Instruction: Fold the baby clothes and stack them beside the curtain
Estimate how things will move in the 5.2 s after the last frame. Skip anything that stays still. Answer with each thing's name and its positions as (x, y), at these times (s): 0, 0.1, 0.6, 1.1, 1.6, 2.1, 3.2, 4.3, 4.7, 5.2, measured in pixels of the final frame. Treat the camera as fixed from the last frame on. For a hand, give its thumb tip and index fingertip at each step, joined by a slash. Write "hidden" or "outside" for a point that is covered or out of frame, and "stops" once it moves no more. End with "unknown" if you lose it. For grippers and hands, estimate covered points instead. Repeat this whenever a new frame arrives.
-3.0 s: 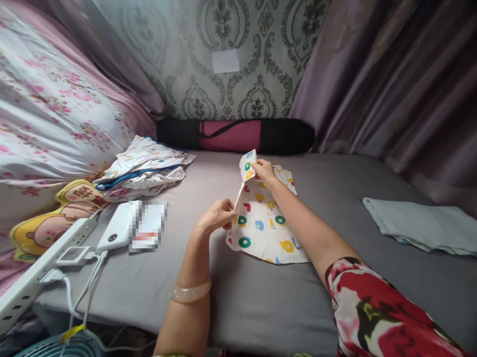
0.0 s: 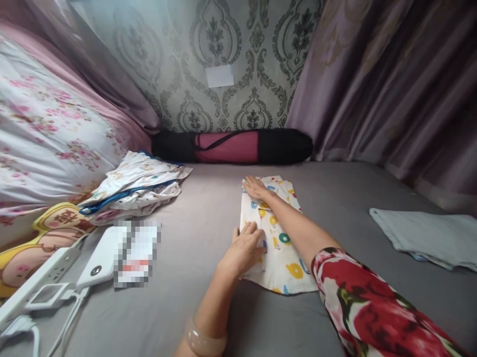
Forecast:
left hand: (263, 250)/(266, 238) (263, 249)/(266, 238) (262, 249)/(266, 238) (262, 248)/(266, 239) (262, 249)/(265, 238) (262, 249)/(263, 235) (243, 228)/(251, 220) (252, 231)/(257, 222) (271, 242)/(260, 224) (276, 296)/(272, 270)
right hand: (244, 183)/(247, 177) (248, 181)/(251, 175) (265, 181)/(275, 178) (258, 194)/(262, 184) (259, 200)/(263, 191) (276, 192)/(282, 185) (271, 240)/(269, 221) (278, 249)/(275, 225) (286, 249)/(282, 227) (309, 295)/(305, 279)

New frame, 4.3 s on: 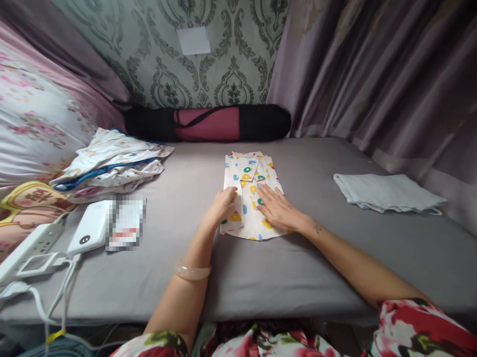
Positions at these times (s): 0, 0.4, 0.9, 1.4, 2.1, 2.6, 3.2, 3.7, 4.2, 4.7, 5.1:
white baby shirt with colorful letters: (252, 196) (254, 195) (257, 196) (256, 192) (256, 195) (255, 184) stops
left hand: (234, 197)/(239, 190) (251, 205)/(242, 192) (253, 240)/(251, 224) (248, 226)/(248, 228) (224, 220)/(232, 216) (225, 204)/(225, 204) (229, 205)/(232, 198) (251, 218)/(253, 202) (252, 216)/(252, 205) (251, 205)/(247, 191) (252, 204)/(248, 192)
right hand: (256, 208)/(254, 191) (264, 209)/(262, 193) (279, 237)/(277, 228) (276, 223)/(279, 229) (294, 216)/(286, 217) (289, 203)/(288, 209) (283, 199)/(276, 194) (266, 212)/(256, 197) (265, 213)/(255, 202) (256, 208)/(249, 193) (258, 208)/(250, 193)

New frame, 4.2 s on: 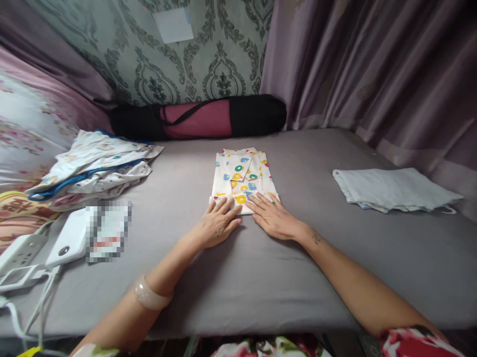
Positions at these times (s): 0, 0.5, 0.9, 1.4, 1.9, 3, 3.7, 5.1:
white baby shirt with colorful letters: (244, 182) (243, 182) (243, 182) (243, 183) (243, 183) (243, 183) (244, 181) (250, 212)
left hand: (240, 220)/(242, 207) (240, 207)/(237, 192) (240, 207)/(237, 193) unknown
right hand: (253, 217)/(244, 204) (244, 211)/(238, 194) (247, 211)/(239, 195) (248, 211)/(243, 196) (253, 207)/(249, 192) (255, 205)/(252, 187) (247, 217)/(241, 199) (301, 233)/(291, 237)

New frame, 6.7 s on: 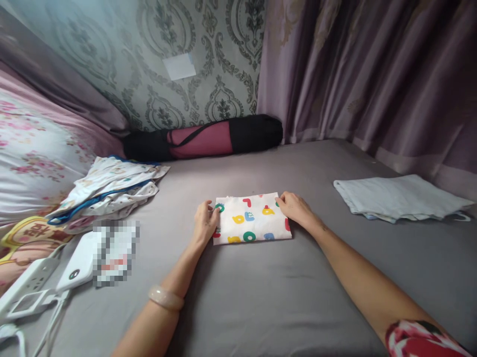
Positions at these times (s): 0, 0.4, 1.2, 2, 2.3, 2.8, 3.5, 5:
left hand: (217, 208)/(214, 203) (248, 223)/(244, 207) (247, 222)/(243, 209) (242, 212)/(241, 201) (241, 211)/(240, 202) (242, 212)/(237, 201) (233, 212)/(226, 201) (226, 221)/(223, 209)
right hand: (278, 198)/(281, 202) (251, 217)/(252, 201) (251, 218)/(253, 204) (245, 213)/(243, 200) (245, 213)/(245, 200) unknown

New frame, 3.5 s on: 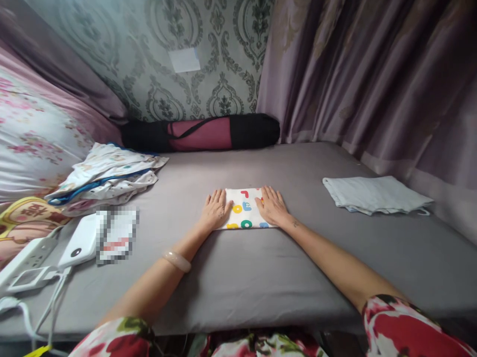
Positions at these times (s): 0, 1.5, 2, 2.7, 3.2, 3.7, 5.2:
left hand: (231, 202)/(224, 192) (224, 209)/(221, 199) (219, 208)/(220, 199) (208, 205)/(210, 199) (237, 202)/(235, 191) (238, 201)/(233, 191) (229, 194)/(228, 189)
right hand: (257, 199)/(262, 188) (235, 208)/(239, 195) (225, 206)/(230, 193) (216, 204)/(217, 193) (242, 203)/(240, 190) (245, 202)/(246, 190) (261, 192)/(261, 192)

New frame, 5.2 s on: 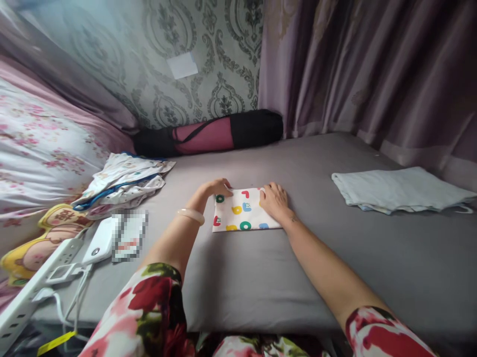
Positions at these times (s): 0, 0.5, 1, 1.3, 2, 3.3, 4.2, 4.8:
white baby shirt with colorful letters: (247, 209) (248, 207) (250, 202) (247, 170) (243, 199) stops
left hand: (231, 195)/(230, 189) (239, 188)/(235, 187) (231, 182)/(234, 177) (221, 164)/(223, 160) (216, 216)/(229, 214) (240, 194)/(240, 185) (237, 188)/(236, 183) (233, 190)/(228, 184)
right hand: (263, 191)/(264, 192) (266, 194)/(262, 180) (280, 197)/(274, 196) (270, 170)/(263, 165) unknown

